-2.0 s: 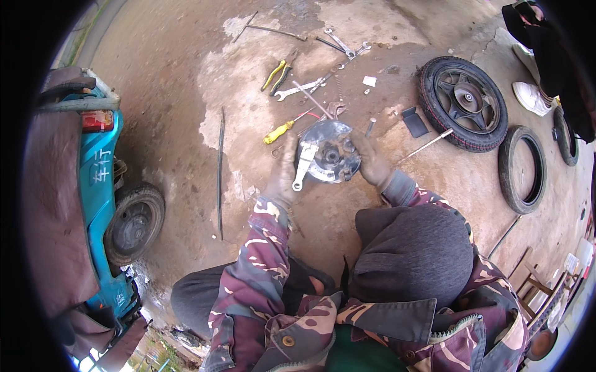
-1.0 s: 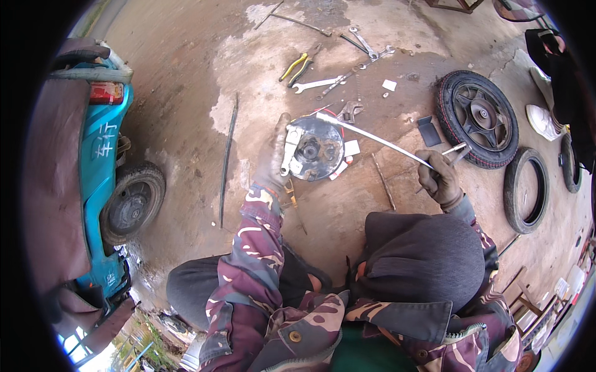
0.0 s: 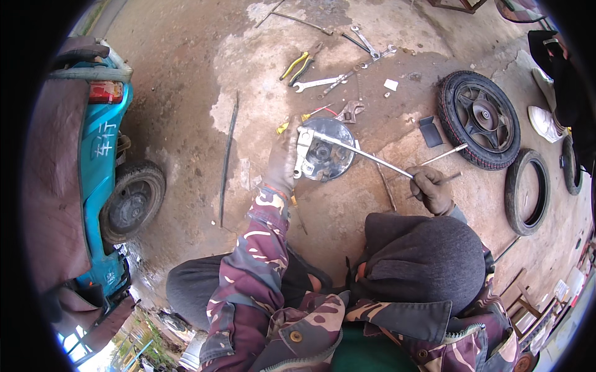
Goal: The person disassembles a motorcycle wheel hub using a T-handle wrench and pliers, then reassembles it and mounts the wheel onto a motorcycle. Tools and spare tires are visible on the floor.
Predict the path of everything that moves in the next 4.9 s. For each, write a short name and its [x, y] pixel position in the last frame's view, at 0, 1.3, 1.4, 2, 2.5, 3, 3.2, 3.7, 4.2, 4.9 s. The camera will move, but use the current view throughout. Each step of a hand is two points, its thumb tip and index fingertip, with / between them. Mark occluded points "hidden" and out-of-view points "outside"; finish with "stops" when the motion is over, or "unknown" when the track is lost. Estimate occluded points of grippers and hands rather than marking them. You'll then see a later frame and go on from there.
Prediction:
round metal drum brake plate with lever arm: [324, 149] [335, 150] [333, 149] [348, 167] [346, 161] [346, 162] [346, 162] [346, 171] [356, 192] [356, 192]
shiny chrome T-handle socket wrench: [371, 156] [351, 161] [351, 161] [386, 176] [385, 172] [384, 174] [383, 173] [382, 180] [395, 193] [387, 194]
left hand: [293, 122]/[304, 123] [304, 128]/[300, 121] [299, 126]/[296, 120] [329, 144]/[332, 144] [326, 133]/[333, 142] [328, 144]/[326, 142] [331, 140]/[329, 146] [331, 146]/[336, 152] [352, 168]/[346, 169] [343, 85]/[378, 99]
right hand: [417, 174]/[407, 173] [391, 161]/[378, 160] [393, 162]/[379, 160] [430, 183]/[418, 196] [425, 177]/[420, 188] [422, 179]/[417, 190] [422, 180]/[415, 190] [419, 184]/[416, 194] [430, 193]/[425, 200] [419, 201]/[413, 206]

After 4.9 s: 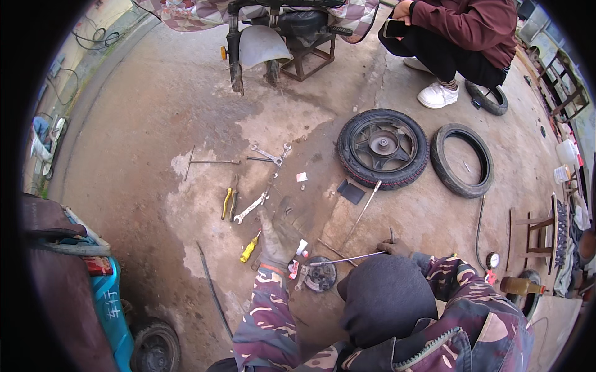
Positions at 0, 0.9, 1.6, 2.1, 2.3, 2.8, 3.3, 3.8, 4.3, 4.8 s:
round metal drum brake plate with lever arm: [319, 274] [318, 273] [319, 273] [324, 252] [318, 250] [290, 254] [287, 254] [288, 254] [284, 253] [282, 251]
shiny chrome T-handle socket wrench: [351, 259] [357, 263] [349, 250] [327, 209] [321, 207] [328, 217] [334, 239] [331, 240] [322, 242] [328, 236]
left hand: [259, 210]/[292, 200] [308, 263]/[305, 265] [311, 264]/[306, 261] [306, 244]/[308, 236] [304, 248]/[297, 235] [272, 245]/[275, 234] [272, 245]/[274, 235] [270, 245]/[274, 235] [266, 240]/[272, 233] [267, 243]/[269, 232]
right hand: [379, 246]/[378, 252] [388, 247]/[385, 256] [383, 240]/[379, 252] [341, 222]/[331, 228] [335, 218]/[327, 223] [370, 211]/[357, 218] [378, 224]/[367, 233] [379, 225]/[368, 233] [370, 240]/[361, 237] [372, 228]/[365, 233]

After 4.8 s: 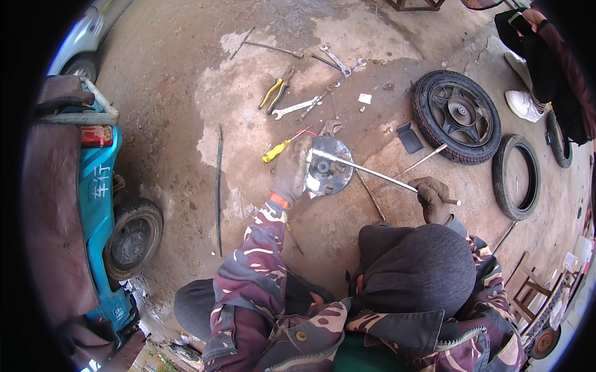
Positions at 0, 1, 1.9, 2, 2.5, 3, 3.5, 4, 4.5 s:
round metal drum brake plate with lever arm: [327, 166] [331, 168] [329, 165] [330, 165] [333, 170] [332, 165] [366, 162] [334, 159] [324, 153]
shiny chrome T-handle socket wrench: [372, 172] [374, 174] [378, 173] [379, 174] [376, 175] [377, 171] [355, 237] [404, 169] [325, 211]
left hand: [304, 150]/[310, 140] [311, 151]/[314, 141] [305, 150]/[309, 139] [306, 148]/[312, 140] [312, 149]/[319, 146] [311, 142]/[312, 139] [359, 148]/[352, 134] [308, 141]/[313, 136] [302, 138]/[308, 133]
right hand: [421, 188]/[410, 188] [417, 186]/[408, 190] [431, 188]/[421, 187] [431, 189]/[421, 187] [429, 194]/[422, 189] [427, 189]/[417, 186] [404, 209]/[398, 221] [437, 187]/[428, 192] [344, 208]/[346, 210]

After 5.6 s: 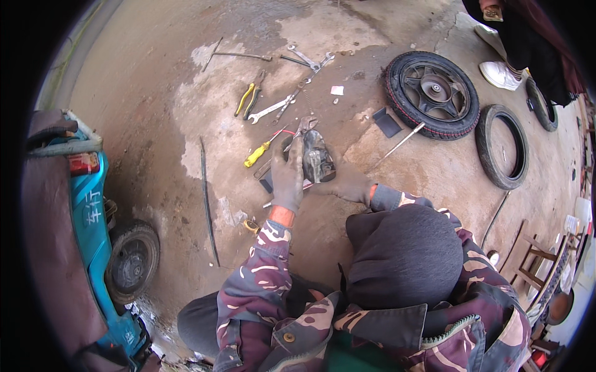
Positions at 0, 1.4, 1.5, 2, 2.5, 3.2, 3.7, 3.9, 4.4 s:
round metal drum brake plate with lever arm: [315, 158] [319, 160] [321, 161] [333, 151] [345, 147] [317, 154] [317, 168] [308, 174] [258, 158]
T-handle socket wrench with rusty crossbar: [388, 154] [388, 154] [388, 154] [388, 154] [388, 154] [388, 154] [388, 154] [388, 154] [376, 159]
left hand: [299, 144]/[291, 137] [298, 139]/[299, 135] [296, 138]/[300, 135] [281, 133]/[289, 133] [282, 136]/[288, 136] [288, 140]/[294, 141] [317, 167]/[301, 156] [306, 169]/[292, 159] [251, 156]/[234, 148]
right hand: [311, 190]/[325, 148] [334, 185]/[324, 184] [338, 177]/[325, 181] [351, 173]/[335, 175] [357, 182]/[340, 174] [329, 183]/[332, 160] [322, 199]/[333, 173] [344, 192]/[345, 168] [363, 176]/[361, 171]

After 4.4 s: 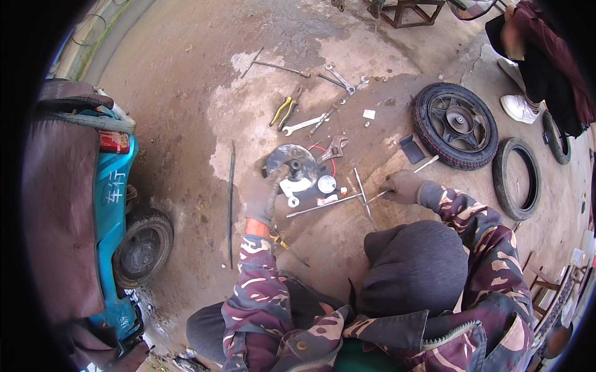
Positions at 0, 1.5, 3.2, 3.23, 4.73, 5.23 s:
round metal drum brake plate with lever arm: [292, 168] [249, 237] [282, 88] [280, 88] [311, 139] [309, 139]
T-handle socket wrench with rusty crossbar: [400, 182] [259, 195] stops
motorcycle wheel with red-striped black tire: [455, 126] [455, 125] [297, 161] [295, 161] [295, 140] [292, 138]
left hand: [287, 165]/[268, 155] [247, 247]/[233, 215] [257, 79]/[252, 77] [259, 81]/[251, 78] [272, 98]/[264, 97] [278, 99]/[269, 98]
right hand: [386, 198]/[384, 193] [440, 157]/[444, 129] [283, 163]/[298, 127] [291, 157]/[306, 124] [311, 157]/[319, 117] [310, 150]/[319, 120]

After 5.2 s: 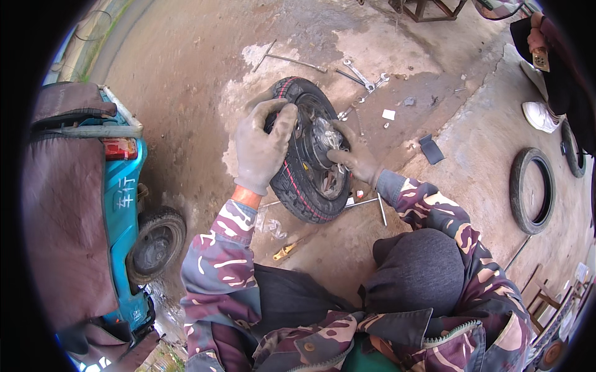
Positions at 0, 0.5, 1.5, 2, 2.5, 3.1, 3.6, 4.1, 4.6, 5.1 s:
round metal drum brake plate with lever arm: [325, 142] [321, 144] [322, 147] [326, 148] [330, 150] [330, 152] [329, 152] [330, 154] stops
motorcycle wheel with red-striped black tire: [307, 150] [307, 150] [307, 152] [310, 153] [313, 156] [313, 157] [312, 157] [313, 158] [312, 158] [307, 162]
left hand: [292, 109]/[282, 105] [291, 110]/[282, 104] [297, 114]/[283, 108] [306, 122]/[290, 113] [310, 132]/[298, 120] [312, 138]/[300, 125] [309, 138]/[298, 126] [307, 139]/[297, 127] [303, 139]/[293, 127] [287, 134]/[258, 122]
right hand: [327, 155]/[336, 121] [324, 165]/[331, 125] [331, 184]/[341, 147] [333, 185]/[345, 150] [336, 189]/[346, 154] [336, 189]/[344, 154] [336, 189]/[346, 153] [336, 190]/[341, 152] [334, 189]/[340, 155] [335, 194]/[340, 151]

